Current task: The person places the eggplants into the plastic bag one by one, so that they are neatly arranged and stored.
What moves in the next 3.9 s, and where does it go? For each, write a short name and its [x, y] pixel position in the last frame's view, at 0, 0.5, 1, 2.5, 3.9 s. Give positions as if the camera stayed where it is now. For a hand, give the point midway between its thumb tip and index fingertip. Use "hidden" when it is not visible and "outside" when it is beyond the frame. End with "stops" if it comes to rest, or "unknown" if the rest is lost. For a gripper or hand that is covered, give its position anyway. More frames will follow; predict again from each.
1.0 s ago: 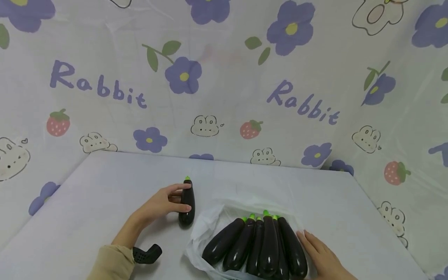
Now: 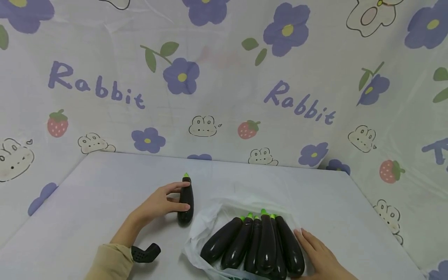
dark purple eggplant with green stem: [186, 202] [187, 194] [195, 191] [229, 223] [234, 234]
left hand: [197, 190] [197, 184] [203, 181] [235, 208] [241, 221]

